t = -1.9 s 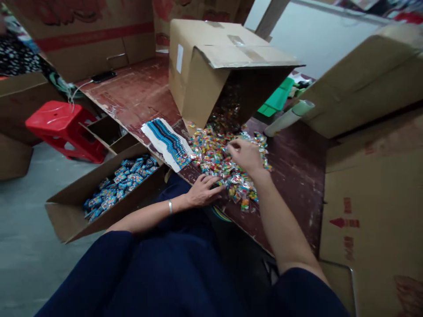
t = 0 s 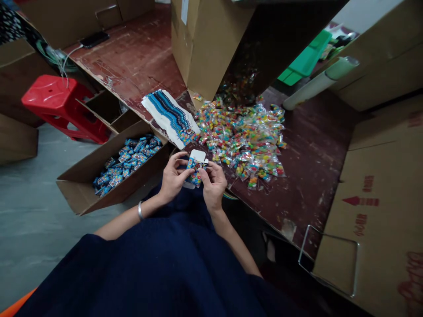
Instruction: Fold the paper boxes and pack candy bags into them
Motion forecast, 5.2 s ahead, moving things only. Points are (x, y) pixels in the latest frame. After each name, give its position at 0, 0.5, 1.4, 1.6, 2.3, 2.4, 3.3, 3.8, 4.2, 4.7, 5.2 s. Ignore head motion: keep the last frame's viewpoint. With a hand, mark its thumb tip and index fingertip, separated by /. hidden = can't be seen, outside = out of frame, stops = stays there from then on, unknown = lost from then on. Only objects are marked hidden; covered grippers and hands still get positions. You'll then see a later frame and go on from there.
small blue printed paper box: (195, 170) (194, 180) (193, 179) (196, 175) (200, 174) (201, 174) (202, 173) (197, 174) (197, 176) (194, 152) (148, 142)
small clear candy bag: hidden hidden hidden (225, 154) (209, 163) (206, 166) hidden hidden hidden hidden hidden
left hand: (196, 171)/(190, 157) (197, 180)/(193, 168) (195, 178)/(196, 166) (193, 175)/(188, 168) (198, 180)/(200, 175) (199, 181)/(201, 176) (204, 178)/(202, 163) (200, 177)/(195, 162) (199, 177)/(199, 162) (195, 157)/(193, 148) (155, 143)/(152, 138)
right hand: (201, 170)/(203, 165) (203, 170)/(204, 170) (205, 165)/(201, 170) (219, 156)/(217, 149) (211, 158)/(216, 160) (208, 159)/(212, 162) (206, 168)/(206, 163) (201, 163)/(204, 165) (203, 162)/(204, 168) (236, 184)/(240, 174) (209, 162)/(205, 161)

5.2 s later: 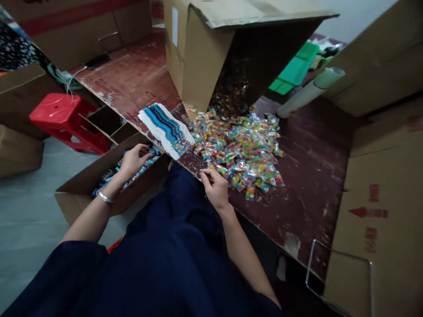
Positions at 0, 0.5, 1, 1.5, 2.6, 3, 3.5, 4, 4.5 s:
small blue printed paper box: (182, 146) (182, 146) (185, 149) (175, 162) (188, 178) (188, 189) (187, 189) (186, 195) (187, 185)
left hand: (151, 154)/(149, 149) (179, 155)/(181, 150) (164, 155)/(164, 151) (171, 154)/(177, 163) (188, 176)/(182, 164) (190, 188)/(188, 179) (188, 188)/(188, 173) (188, 190)/(191, 180) (186, 184)/(177, 178)
right hand: (203, 173)/(200, 172) (191, 162)/(193, 152) (180, 156)/(181, 147) (181, 174)/(174, 171) (191, 176)/(193, 171) (193, 178)/(194, 181) (191, 177)/(194, 178) (191, 186)/(191, 187) (202, 180)/(208, 171)

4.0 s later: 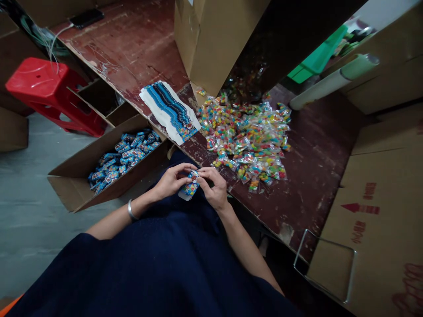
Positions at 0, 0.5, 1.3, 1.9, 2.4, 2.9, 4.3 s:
small blue printed paper box: (190, 185) (191, 175) (185, 187) (196, 177) (196, 174) (195, 180) hidden
small clear candy bag: (217, 163) (217, 163) (215, 170) (205, 175) hidden hidden hidden
left hand: (194, 181)/(197, 170) (191, 174)/(181, 168) (182, 190)/(182, 188) (194, 182)/(194, 178) (199, 178)/(195, 162) (199, 178)/(190, 165) (164, 150)/(164, 156)
right hand: (197, 177)/(197, 178) (207, 170)/(213, 161) (206, 174)/(211, 165) (208, 169)/(208, 164) (202, 172)/(202, 163) (199, 167)/(202, 169) (188, 150)/(184, 151)

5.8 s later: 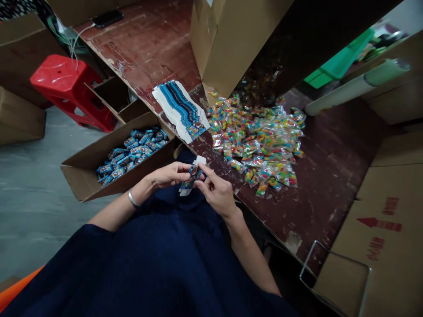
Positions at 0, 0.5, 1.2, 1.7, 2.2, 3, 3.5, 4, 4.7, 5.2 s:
small blue printed paper box: (192, 177) (198, 171) (199, 178) (196, 178) (198, 181) (185, 195) (205, 171) (207, 174) (204, 177) (199, 175)
small clear candy bag: hidden hidden hidden hidden hidden (234, 163) (224, 167) hidden hidden hidden
left hand: (192, 178)/(203, 176) (204, 173)/(202, 172) (201, 177)/(202, 167) (199, 176)/(196, 163) (202, 180)/(201, 163) (180, 192)/(188, 182) (200, 177)/(201, 172) (206, 182)/(205, 170) (207, 176)/(200, 161) (199, 176)/(199, 160)
right hand: (200, 179)/(201, 164) (203, 174)/(211, 166) (207, 169)/(206, 170) (204, 168)/(207, 170) (205, 165)/(208, 169) (235, 167)/(234, 160) (230, 163)/(233, 169) (212, 166)/(210, 169) (210, 166)/(214, 165) (204, 161)/(207, 165)

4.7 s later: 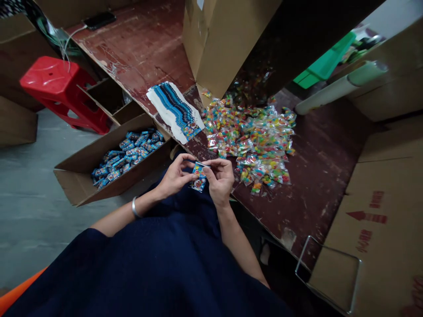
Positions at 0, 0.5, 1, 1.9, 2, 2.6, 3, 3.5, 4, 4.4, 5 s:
small blue printed paper box: (199, 177) (194, 175) (161, 160) hidden hidden hidden hidden hidden hidden hidden hidden
small blue printed paper box: (191, 130) (191, 130) (191, 130) (186, 159) (187, 163) (190, 168) (192, 169) (189, 176) (188, 176) (193, 173) (190, 178)
left hand: (202, 176)/(194, 161) (194, 176)/(194, 160) (160, 161)/(163, 153) (186, 154)/(190, 156) (185, 163)/(192, 159) (193, 167)/(191, 165) (192, 172)/(192, 157) (193, 172)/(187, 162) (192, 174)/(193, 159) (193, 172)/(186, 165) (184, 180)/(186, 177)
right hand: (205, 165)/(209, 164) (198, 161)/(202, 165) (182, 154)/(186, 149) (183, 176)/(183, 166) (184, 174)/(189, 156) (194, 165)/(196, 164) (197, 164)/(200, 157) (196, 163)/(199, 166) (196, 160)/(198, 167) (209, 161)/(213, 157) (228, 162)/(228, 165)

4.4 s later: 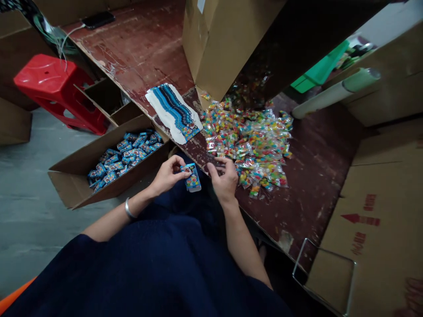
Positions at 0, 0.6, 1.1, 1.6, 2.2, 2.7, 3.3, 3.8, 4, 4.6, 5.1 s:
small blue printed paper box: (192, 177) (189, 181) (197, 174) (197, 176) (192, 177) (189, 177) (184, 177) (182, 177) (179, 179) (162, 87) (174, 101)
stack of flat blue and white box blanks: (174, 112) (174, 112) (174, 112) (174, 112) (174, 112) (174, 112) (174, 112) (174, 112) (174, 112) (173, 111) (179, 126)
left hand: (192, 176)/(185, 168) (182, 183)/(184, 180) (196, 183)/(193, 173) (199, 181)/(197, 167) (196, 179)/(189, 163) (193, 179)/(193, 163) (189, 176)/(188, 164) (188, 176)/(188, 163) (180, 174)/(180, 165) (167, 88)/(165, 80) (180, 96)/(174, 91)
right hand: (208, 165)/(212, 160) (227, 166)/(226, 169) (208, 168)/(205, 167) (202, 171)/(203, 166) (196, 166)/(200, 167) (197, 164)/(198, 169) (190, 170)/(193, 169) (192, 167)/(192, 171) (189, 173)/(190, 166) (171, 121)/(173, 108) (173, 134)/(175, 117)

